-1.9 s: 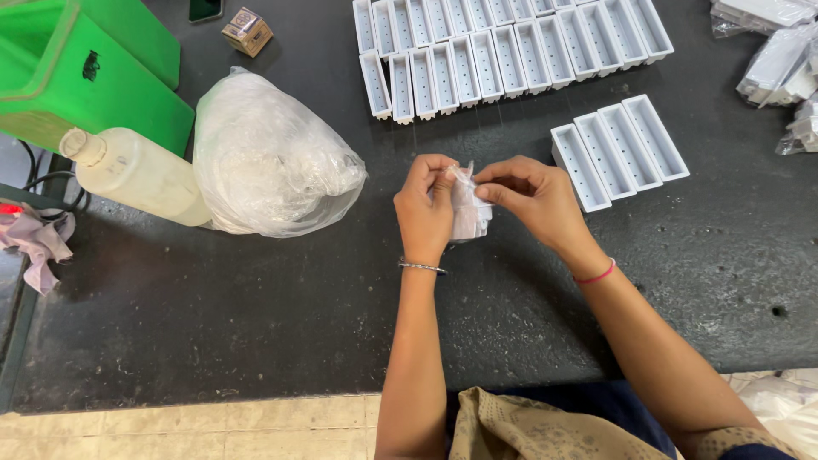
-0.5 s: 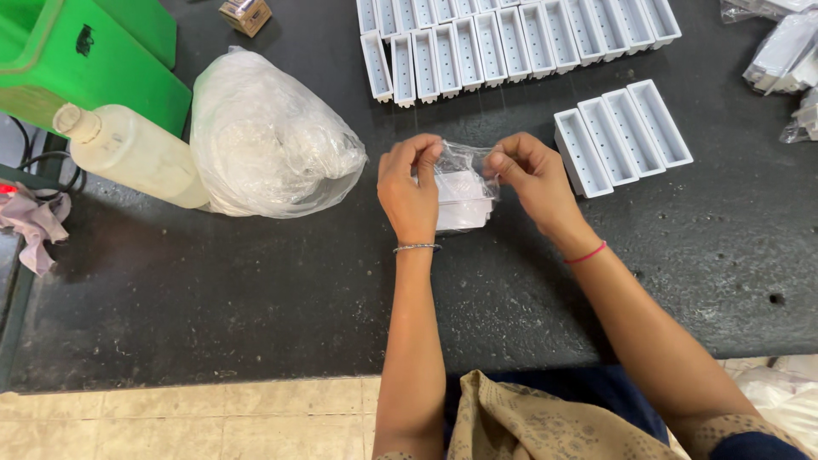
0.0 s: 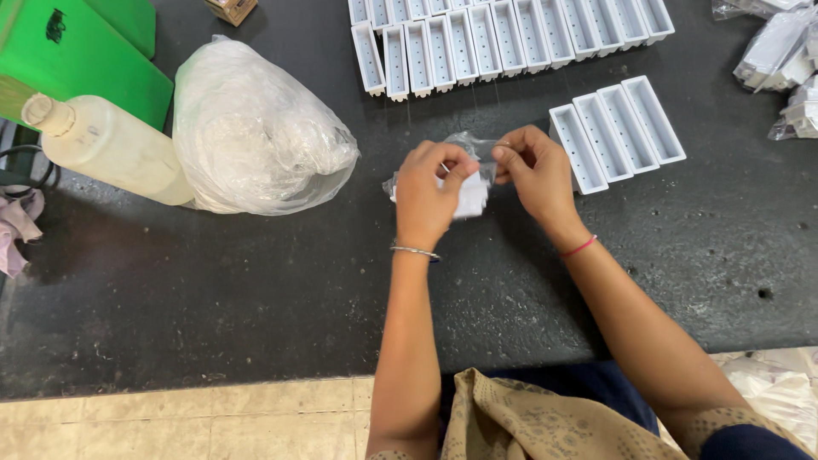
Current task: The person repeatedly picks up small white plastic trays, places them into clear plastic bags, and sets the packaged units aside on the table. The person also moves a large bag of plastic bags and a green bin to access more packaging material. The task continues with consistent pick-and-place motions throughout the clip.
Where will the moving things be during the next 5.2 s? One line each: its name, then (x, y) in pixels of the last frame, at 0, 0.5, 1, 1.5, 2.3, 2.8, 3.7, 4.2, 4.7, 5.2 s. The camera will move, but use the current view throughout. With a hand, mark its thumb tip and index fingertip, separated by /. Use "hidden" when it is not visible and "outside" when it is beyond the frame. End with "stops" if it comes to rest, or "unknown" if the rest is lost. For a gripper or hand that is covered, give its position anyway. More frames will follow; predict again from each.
white plastic tray: (468, 184) (444, 181) (433, 176) (447, 184) (705, 90) (723, 145) (694, 147) (702, 131) (696, 129) (668, 115)
white plastic tray: (467, 204) (461, 207) (440, 207) (441, 215) stops
small clear plastic bag: (460, 175) (449, 191) (440, 189) (448, 195) (450, 188) stops
left hand: (476, 166)/(464, 164) (482, 169)/(474, 163) (377, 155)/(374, 158) (395, 161)/(392, 167) (408, 173)/(402, 160) (408, 173)/(401, 162) (401, 172)/(395, 162) stops
right hand: (496, 149)/(500, 151) (482, 182)/(477, 174) (469, 194)/(469, 165) (468, 208)/(479, 175) (763, 62)/(733, 48) (741, 95)/(726, 79) (718, 180)/(719, 167) (738, 158)/(728, 147) (733, 154)/(725, 142) (706, 137)/(708, 120)

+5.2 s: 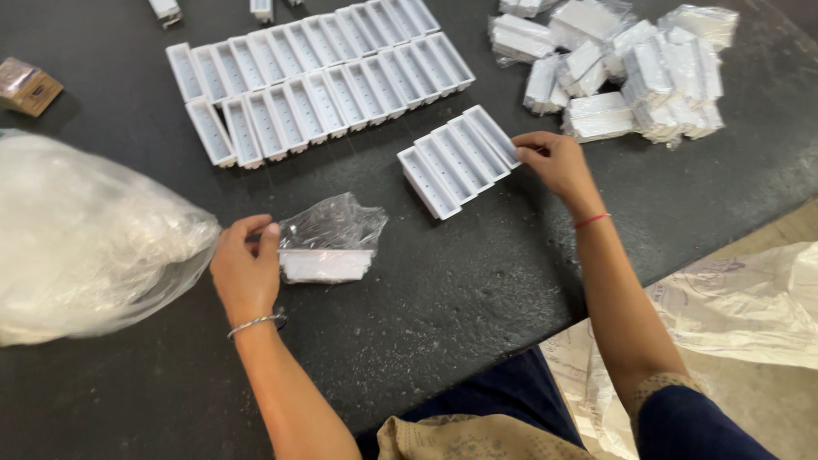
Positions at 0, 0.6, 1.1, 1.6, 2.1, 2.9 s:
white plastic tray: (325, 264) (335, 258) (334, 234) (335, 206) (369, 148) (531, 110)
small clear plastic bag: (330, 235) (331, 235) (335, 228) (299, 222) (284, 244) (307, 239)
left hand: (274, 227)/(265, 220) (271, 221)/(266, 219) (261, 204)/(272, 209) (223, 217)/(240, 217) (237, 215)/(233, 225) (297, 240)/(301, 235)
right hand: (523, 149)/(520, 136) (364, 227)/(348, 223) (350, 249)/(355, 225) (349, 221)/(363, 186) (398, 152)/(380, 154) (536, 113)/(539, 109)

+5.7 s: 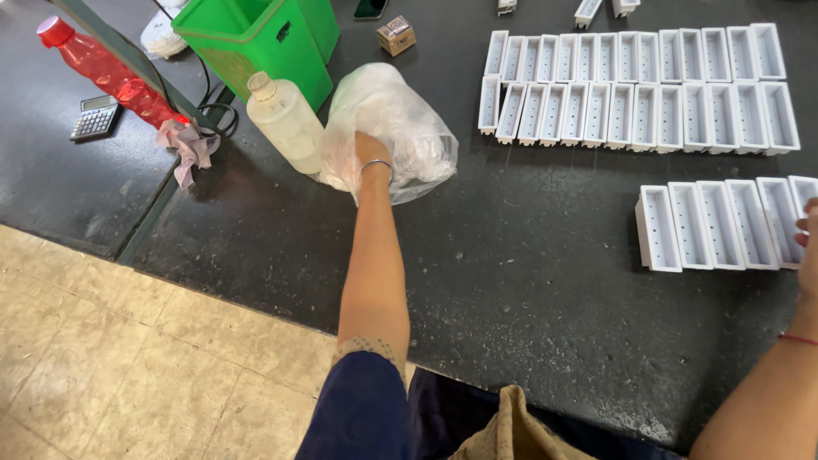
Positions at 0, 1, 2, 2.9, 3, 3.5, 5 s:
white plastic tray: outside outside outside (608, 191) (570, 187) (527, 204) (543, 198)
white plastic tray: outside outside outside (584, 187) (549, 181) (508, 198) (531, 203)
small clear plastic bag: outside outside outside (596, 191) (560, 187) (520, 202) (536, 202)
left hand: (369, 129)/(351, 126) (520, 179)/(501, 148) (493, 177)/(482, 160) (571, 202)/(563, 170) (550, 193)/(544, 164) (516, 202)/(513, 180) (547, 210)/(540, 190)
right hand: (814, 191)/(802, 184) (810, 214)/(816, 206) outside (573, 220)/(669, 140) (541, 213)/(614, 135) (553, 202)/(555, 184) (574, 196)/(572, 201)

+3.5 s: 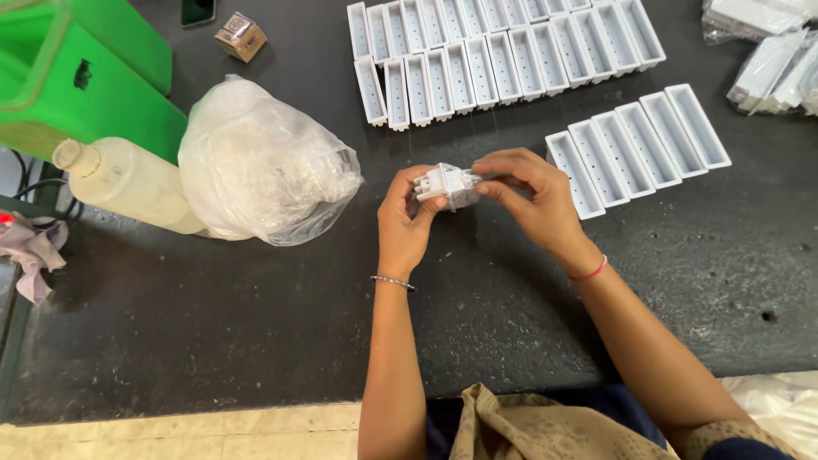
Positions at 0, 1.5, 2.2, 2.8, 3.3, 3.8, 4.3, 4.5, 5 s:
white plastic tray: (456, 187) (471, 177) (468, 177) (473, 167) (480, 207) (482, 210) (485, 205) (489, 204) (481, 206)
white plastic tray: (436, 185) (461, 185) (459, 182) (465, 174) (468, 210) (468, 211) (470, 207) (475, 208) (468, 209)
small clear plastic bag: (449, 187) (466, 182) (464, 183) (469, 176) (474, 214) (474, 216) (478, 212) (482, 211) (475, 213)
left hand: (446, 196)/(436, 174) (481, 200)/(467, 183) (468, 192)/(462, 182) (470, 194)/(463, 184) (449, 187)/(447, 189) (438, 187)/(439, 195) (447, 188)/(439, 176) (463, 193)/(461, 176) (451, 194)/(436, 182)
right hand: (483, 188)/(479, 169) (503, 177)/(502, 182) (494, 178)/(491, 171) (480, 192)/(482, 175) (459, 226)/(462, 185) (463, 228)/(471, 189) (470, 213)/(481, 175) (473, 210)/(484, 170) (459, 228)/(470, 168)

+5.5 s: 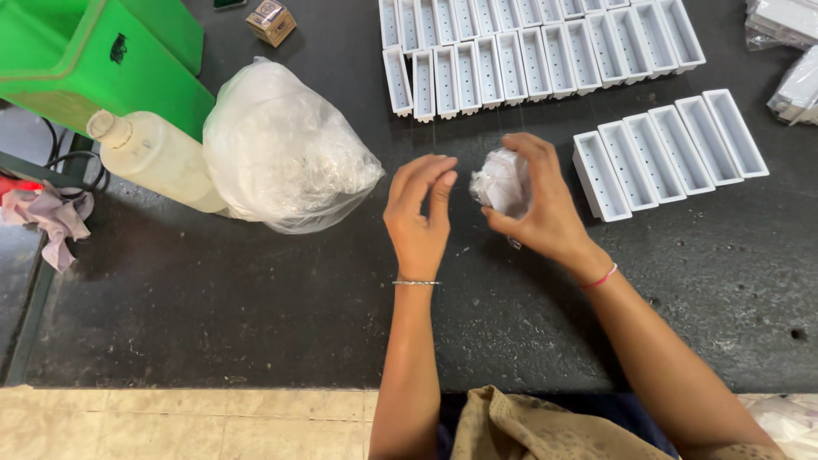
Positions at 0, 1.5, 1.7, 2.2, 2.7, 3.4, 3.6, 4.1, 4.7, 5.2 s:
white plastic tray: (507, 183) (504, 185) (506, 188) (507, 191) (518, 191) (510, 193) (509, 192) (517, 192) (517, 202) (512, 197)
white plastic tray: (493, 185) (490, 188) (492, 191) (493, 194) (504, 194) (496, 195) (495, 195) (502, 195) (504, 207) (500, 202)
small clear plastic bag: (500, 187) (497, 186) (499, 190) (500, 193) (511, 193) (502, 194) (501, 193) (508, 193) (507, 207) (506, 200)
left hand: (455, 178)/(451, 167) (469, 182)/(468, 173) (470, 186)/(470, 179) (466, 183)/(467, 179) (478, 191)/(479, 178) (463, 178)/(462, 176) (459, 177)/(463, 177) (471, 185)/(472, 181) (477, 165)/(480, 168) (506, 157)/(500, 159)
right hand: (488, 211)/(509, 140) (487, 215)/(499, 146) (488, 217)/(499, 149) (494, 222)/(504, 154) (500, 220)/(517, 150) (501, 225)/(512, 157) (501, 224)/(514, 156) (507, 227)/(518, 159) (501, 222)/(521, 151) (506, 210)/(516, 168)

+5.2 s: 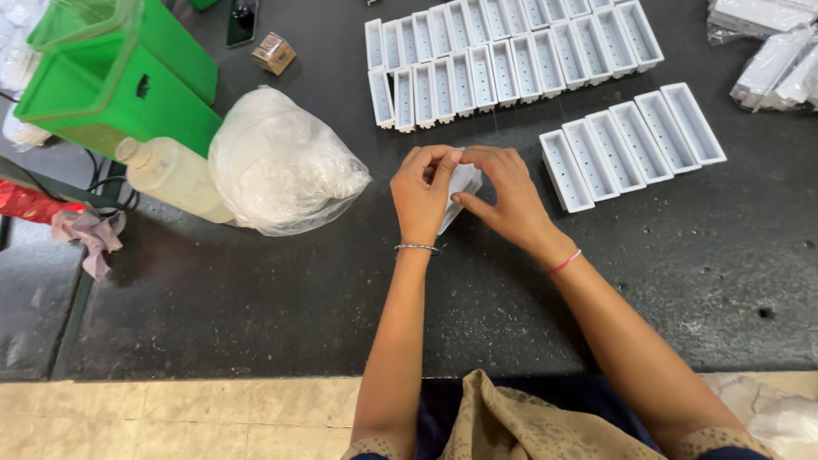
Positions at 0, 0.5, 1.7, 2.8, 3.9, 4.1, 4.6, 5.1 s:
white plastic tray: (464, 187) (467, 199) (450, 213) (538, 136) (713, 118) (686, 118) (667, 118) (667, 118)
white plastic tray: (454, 192) (456, 191) (440, 194) (440, 198) (435, 201) (430, 199) (451, 185) (443, 190)
small clear plastic bag: (459, 190) (464, 194) (451, 209) (453, 212) (450, 220) (448, 220) (467, 181) (447, 190)
left hand: (455, 152)/(451, 154) (453, 152)/(448, 156) (443, 194)/(431, 187) (437, 188)/(422, 175) (440, 213)/(421, 197) (439, 213)/(414, 198) (437, 176)/(437, 176) (431, 170)/(439, 178)
right hand: (461, 199)/(463, 161) (502, 210)/(507, 203) (463, 198)/(470, 186) (581, 128)/(581, 90) (730, 129)/(741, 125) (698, 138)/(707, 133) (573, 149)/(569, 143) (456, 183)/(448, 153)

